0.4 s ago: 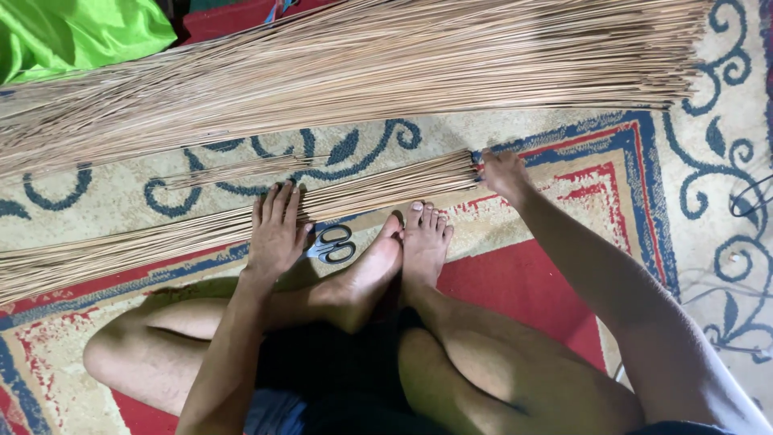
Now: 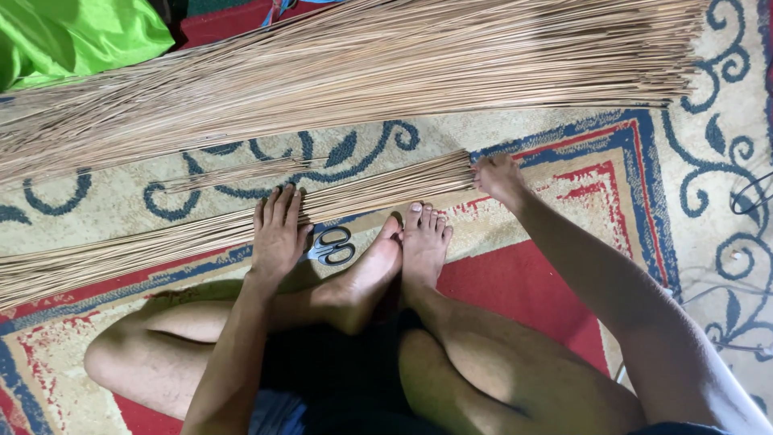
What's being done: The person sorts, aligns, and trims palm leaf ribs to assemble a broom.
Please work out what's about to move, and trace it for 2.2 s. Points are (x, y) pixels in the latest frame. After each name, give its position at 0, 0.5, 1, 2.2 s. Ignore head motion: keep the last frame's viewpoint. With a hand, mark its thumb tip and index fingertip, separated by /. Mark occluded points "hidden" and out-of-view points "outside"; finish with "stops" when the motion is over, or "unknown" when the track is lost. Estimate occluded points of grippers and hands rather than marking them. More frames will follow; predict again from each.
right hand: (476, 165)/(472, 176) (469, 195)/(473, 193) (483, 192)/(483, 191) (467, 195)/(481, 155)

